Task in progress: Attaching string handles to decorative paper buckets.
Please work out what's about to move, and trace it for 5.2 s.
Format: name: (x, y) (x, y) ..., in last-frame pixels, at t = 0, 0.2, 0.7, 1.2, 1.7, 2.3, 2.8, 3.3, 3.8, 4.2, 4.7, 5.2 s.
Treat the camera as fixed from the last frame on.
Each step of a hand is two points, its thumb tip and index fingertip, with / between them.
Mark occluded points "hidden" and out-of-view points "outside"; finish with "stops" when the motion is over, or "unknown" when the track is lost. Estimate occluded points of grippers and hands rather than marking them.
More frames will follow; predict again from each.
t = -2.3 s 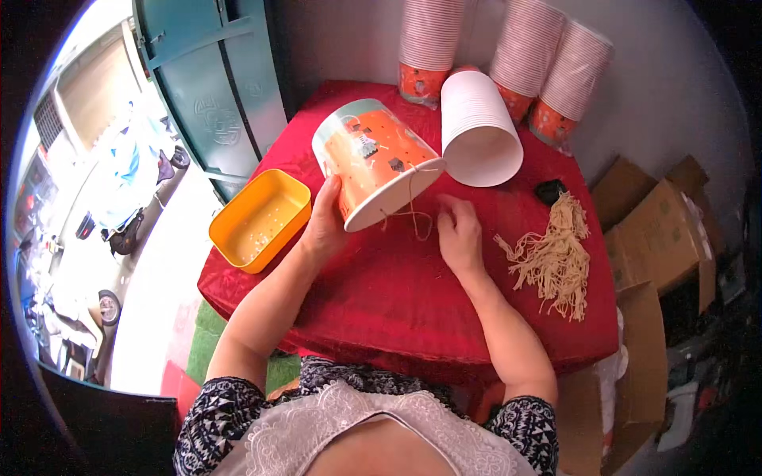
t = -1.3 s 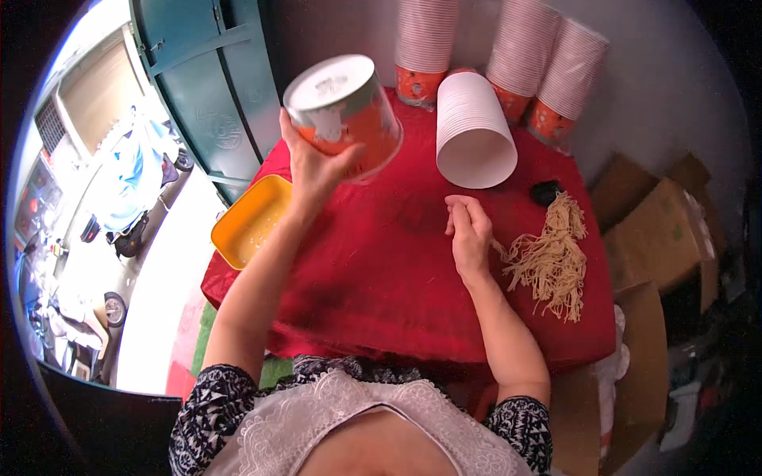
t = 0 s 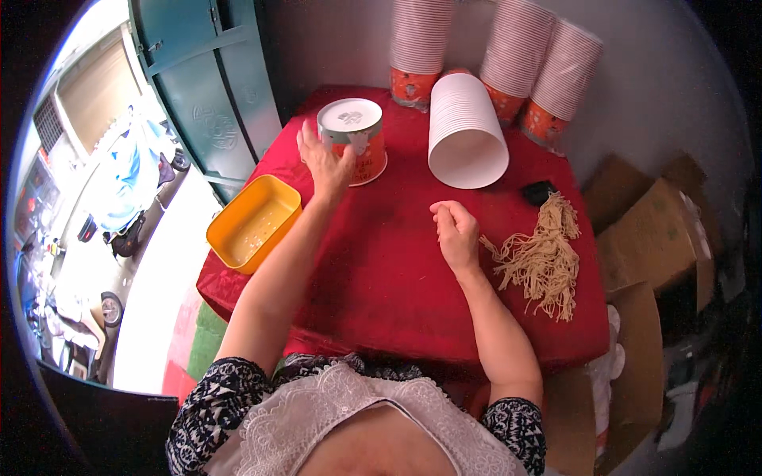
orange patterned paper bucket: (354, 140) (355, 143) (309, 128) (301, 120) (341, 137) (346, 142) (341, 135) stops
orange patterned paper bucket: (468, 157) (468, 157) (468, 157) (468, 157) (468, 157) (468, 157) (467, 159) (468, 159) (466, 171) (454, 175) (390, 208) (334, 190)
left hand: (351, 142)/(306, 122) (347, 139)/(334, 122) (320, 105)/(311, 97) (312, 108)/(306, 98) (354, 123)/(348, 116) (379, 124)/(373, 112) (435, 157)/(422, 153) (431, 155)/(426, 154) (426, 172)/(430, 155) (409, 216)/(405, 144) (372, 285)/(338, 172) (314, 230)/(291, 175)
right hand: (441, 207)/(433, 209) (441, 208)/(433, 210) (433, 210)/(426, 212) (432, 214)/(426, 215) (432, 215)/(426, 216) (445, 204)/(446, 199) (498, 168)/(510, 166) (502, 165)/(507, 165) (506, 172)/(509, 162) (511, 182)/(492, 192) (474, 248)/(459, 229) (480, 238)/(471, 230)

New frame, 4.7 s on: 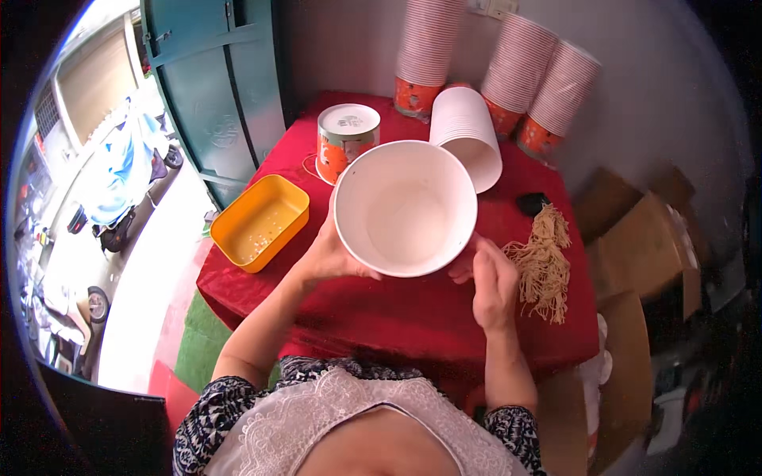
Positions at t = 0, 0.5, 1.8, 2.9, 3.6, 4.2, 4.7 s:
orange patterned paper bucket: (405, 209) (351, 191) (379, 219) (384, 220) (384, 220) (384, 220) (378, 221)
tan twine string: hidden hidden hidden (440, 279) (455, 275) (456, 286) (450, 285)
left hand: (382, 284)/(350, 174) (329, 229)/(302, 174) (332, 240)/(326, 187) (399, 297)/(394, 264) (401, 309)/(402, 304) (391, 200)/(393, 174) (390, 216)/(416, 172)
right hand: (480, 249)/(465, 232) (481, 242)/(473, 234) (506, 250)/(504, 244) (442, 266)/(440, 270) (430, 297)/(425, 275) (450, 224)/(441, 239) (426, 204)/(422, 219)

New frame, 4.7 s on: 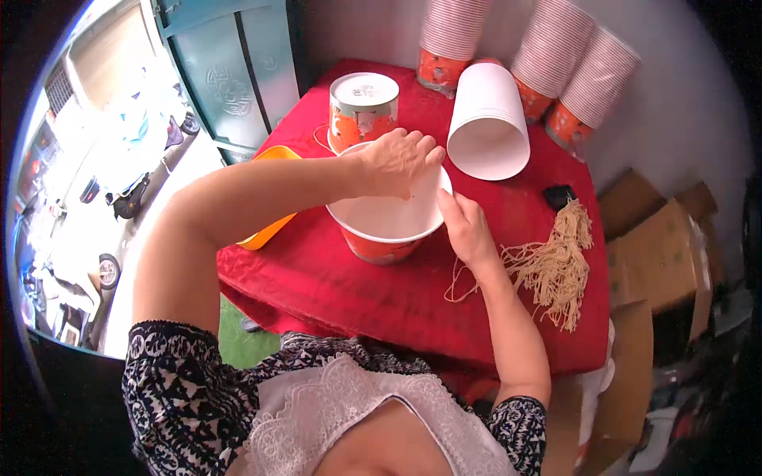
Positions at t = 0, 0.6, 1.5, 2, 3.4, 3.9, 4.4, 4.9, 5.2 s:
left hand: (404, 198)/(436, 152) (407, 196)/(427, 153) (409, 194)/(434, 150) (408, 191)/(437, 148) (410, 193)/(437, 151) (413, 186)/(433, 153) (423, 168)/(429, 154) (424, 164)/(425, 156) (417, 137)/(417, 130)

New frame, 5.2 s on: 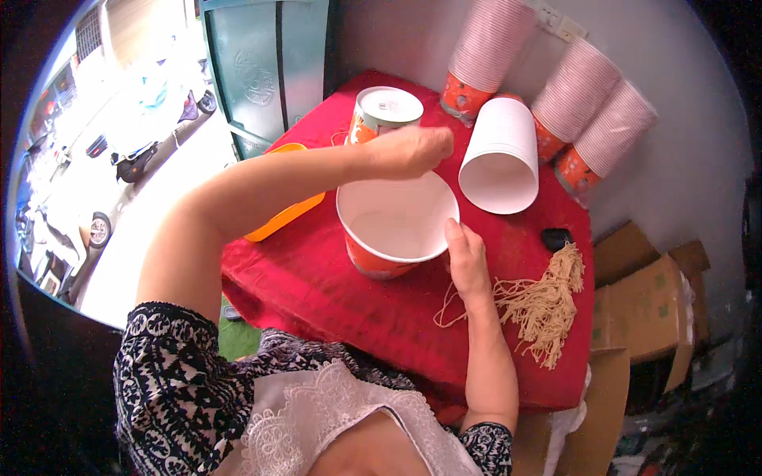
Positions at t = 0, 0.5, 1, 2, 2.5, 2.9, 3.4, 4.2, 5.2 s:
orange patterned paper bucket: (395, 220) (398, 217) (398, 217) (398, 217) (398, 217) (398, 217) (398, 217) (398, 213) (401, 188)
tan twine string: (450, 307) (462, 304) (461, 309) (436, 300) (417, 301) (434, 269) (429, 264) hidden (445, 309)
left hand: (437, 161)/(438, 154) (292, 135)/(287, 142) (276, 157)/(275, 157) (424, 311)/(423, 290) (408, 292)/(394, 308) (386, 221)/(377, 239) (381, 208)/(374, 226) (419, 247)/(419, 246) (414, 239)/(405, 234)
right hand: (455, 221)/(441, 233) (488, 227)/(479, 220) (485, 248)/(478, 239) (464, 288)/(448, 262) (425, 305)/(426, 307) (436, 276)/(439, 288) (431, 271)/(434, 281) (432, 258)/(432, 264) (422, 235)/(420, 248)

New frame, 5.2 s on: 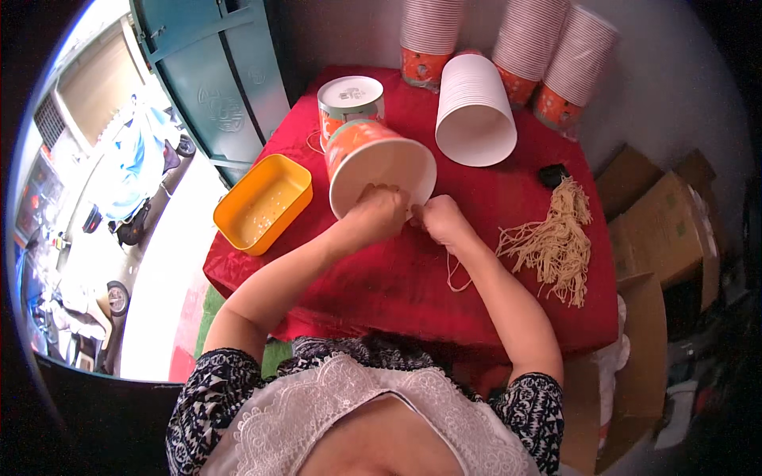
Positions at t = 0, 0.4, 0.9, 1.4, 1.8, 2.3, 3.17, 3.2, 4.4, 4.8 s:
tan twine string: (455, 271) (453, 268) (450, 264) (424, 271) (401, 276) stops
left hand: (404, 212)/(394, 209) (405, 216)/(401, 212) (410, 211)/(406, 216) (415, 220)/(411, 217) (410, 216)/(409, 211) (409, 220)/(410, 216) (403, 218)/(402, 219) (403, 219)/(402, 220) (401, 218)/(398, 210) (400, 220)/(397, 215)
right hand: (412, 206)/(414, 219) (420, 226)/(420, 226) (419, 222)/(422, 225) (415, 220)/(418, 222) (421, 216)/(430, 221) (417, 215)/(418, 205) (418, 214)/(418, 210) (419, 213)/(418, 208) (422, 214)/(413, 196) (420, 217)/(416, 208)

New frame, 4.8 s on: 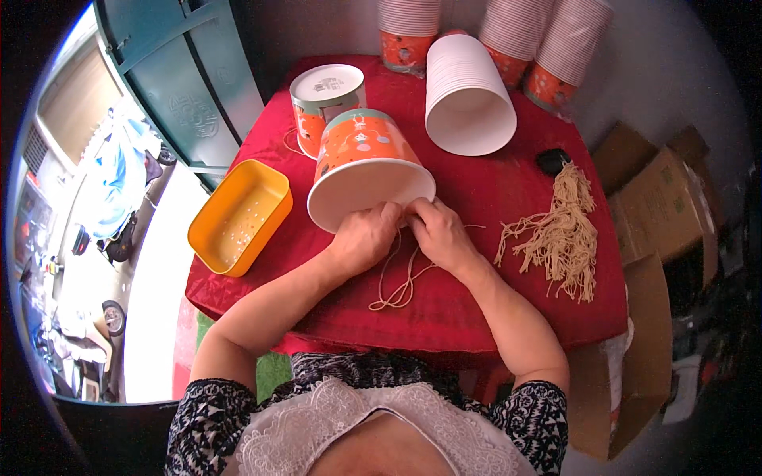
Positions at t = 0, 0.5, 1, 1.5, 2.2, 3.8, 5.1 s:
tan twine string: (396, 287) (397, 286) (397, 286) (397, 287) (400, 286) (400, 280) (403, 267)
right hand: (417, 217)/(412, 208) (417, 216)/(405, 199) (418, 215)/(409, 199) (413, 218)/(414, 211) (416, 223)/(413, 209) (420, 227)/(421, 221) (411, 233)/(415, 239)

